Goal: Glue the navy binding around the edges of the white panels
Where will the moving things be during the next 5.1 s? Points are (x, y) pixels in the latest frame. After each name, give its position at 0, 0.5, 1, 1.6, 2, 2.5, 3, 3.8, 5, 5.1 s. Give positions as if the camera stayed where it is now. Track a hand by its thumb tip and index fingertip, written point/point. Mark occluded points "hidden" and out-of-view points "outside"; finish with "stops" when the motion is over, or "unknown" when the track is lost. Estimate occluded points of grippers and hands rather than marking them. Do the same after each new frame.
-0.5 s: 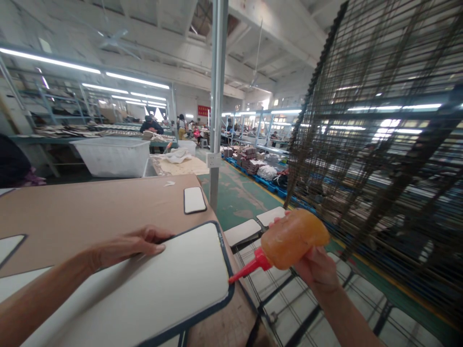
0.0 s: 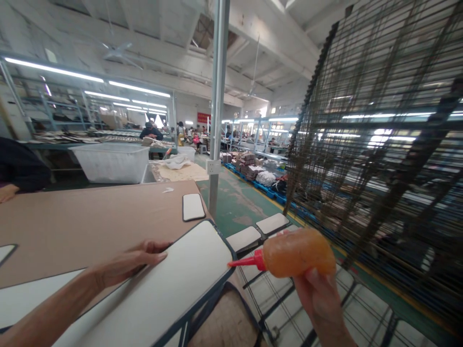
amber glue bottle with red nozzle: (295, 254) (292, 250) (274, 251) (262, 255) (259, 261) (256, 274) (265, 256) (275, 236) (254, 230) (236, 259)
white panel with navy binding: (163, 294) (174, 281) (172, 281) (164, 283) (164, 279) (170, 274) (174, 250) (208, 259) (194, 257) (193, 254)
left hand: (169, 257)/(186, 247) (173, 253)/(185, 246) (175, 249)/(185, 245) (175, 239)/(184, 240) (177, 232)/(184, 233) (181, 224)/(184, 227) (177, 218)/(179, 219) (204, 241)/(209, 230) (192, 235)/(199, 223) (191, 234)/(197, 222)
right hand: (313, 265)/(311, 231) (302, 257)/(307, 230) (285, 258)/(293, 229) (273, 263)/(274, 232) (269, 270)/(266, 235) (267, 285)/(264, 240) unknown

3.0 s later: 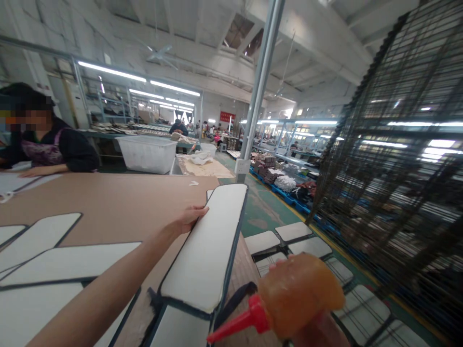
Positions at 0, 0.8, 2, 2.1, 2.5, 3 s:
amber glue bottle with red nozzle: (312, 267) (317, 248) (294, 238) (275, 264) (304, 253) (315, 277)
white panel with navy binding: (210, 243) (245, 259) (231, 254) (228, 250) (235, 253) (258, 261)
left hand: (213, 213)/(214, 214) (243, 240)/(244, 230) (231, 233)/(233, 221) (228, 231)/(230, 220) (233, 231)/(235, 221) (251, 245)/(247, 235)

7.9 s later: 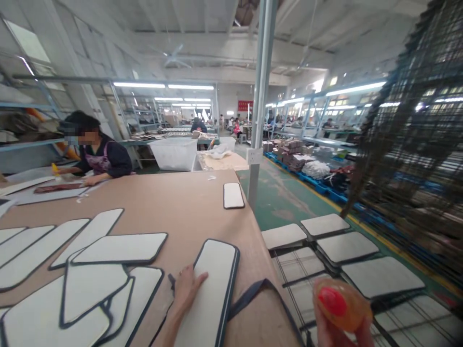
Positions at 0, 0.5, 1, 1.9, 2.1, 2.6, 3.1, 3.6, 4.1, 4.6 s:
amber glue bottle with red nozzle: hidden (319, 267) (416, 290) outside outside outside outside outside outside outside
white panel with navy binding: (210, 292) (234, 312) outside outside outside outside (230, 334) (221, 329) (211, 330) (202, 325)

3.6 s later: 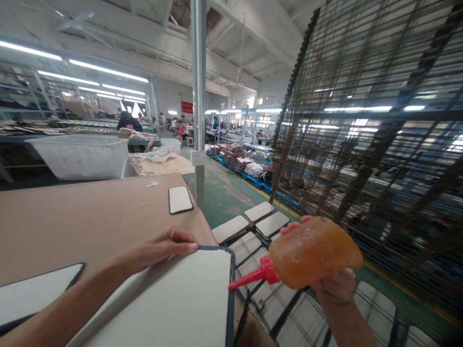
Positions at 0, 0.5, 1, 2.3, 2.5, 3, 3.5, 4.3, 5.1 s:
amber glue bottle with red nozzle: (311, 253) (310, 260) (306, 265) (295, 257) (289, 247) (274, 237) (269, 242) (271, 256) (272, 269)
white panel with navy binding: (166, 307) (155, 314) (146, 317) (167, 276) (178, 273) (179, 277) (176, 282) (174, 280) (171, 268)
left hand: (202, 246)/(194, 262) (195, 245)/(189, 261) (187, 244)/(182, 258) (177, 233)/(177, 240) (178, 232)/(182, 238) (176, 237)/(180, 244) (180, 235)/(178, 241) (181, 219)/(182, 223) (167, 213)/(170, 216)
right hand: (330, 266)/(308, 221) (330, 274)/(315, 222) (323, 277)/(301, 232) (305, 269)/(311, 226) (303, 263)/(307, 221) (289, 244)/(286, 210) (282, 249)/(274, 215) (286, 264)/(269, 225) (287, 275)/(267, 234)

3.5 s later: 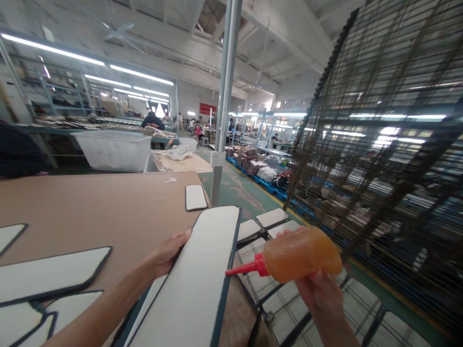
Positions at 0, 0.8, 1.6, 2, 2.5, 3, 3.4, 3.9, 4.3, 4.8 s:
amber glue bottle with red nozzle: (299, 254) (303, 271) (303, 285) (302, 278) (295, 282) (273, 267) (305, 254) (281, 257) (317, 236) (314, 227)
white panel with navy binding: (197, 280) (194, 278) (189, 265) (188, 250) (195, 236) (201, 224) (200, 227) (203, 224) (201, 238) (207, 253)
left hand: (201, 233)/(200, 239) (203, 218)/(203, 222) (189, 210)/(191, 213) (176, 208)/(180, 210) unknown
right hand: (316, 264)/(303, 226) (322, 282)/(299, 237) (324, 295)/(296, 245) (314, 291)/(302, 252) (306, 299)/(313, 255) (292, 278)/(286, 253) (316, 260)/(325, 241) (289, 268)/(297, 252) (340, 236)/(327, 226) (329, 231)/(325, 214)

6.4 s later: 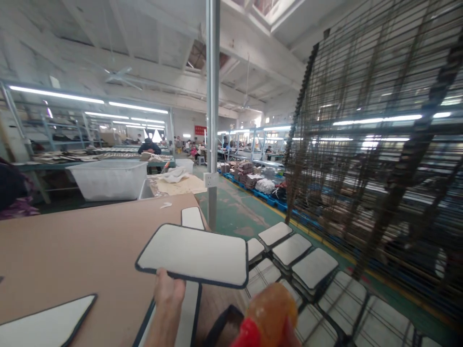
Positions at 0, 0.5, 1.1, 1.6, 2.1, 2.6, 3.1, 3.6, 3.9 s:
amber glue bottle with red nozzle: hidden (266, 287) (258, 298) (289, 281) (328, 260) (328, 271) (335, 284) (335, 289) (332, 289)
white panel with navy binding: hidden (214, 272) (211, 293) (208, 290) (195, 331) (180, 346) (169, 346) (164, 343) (158, 342)

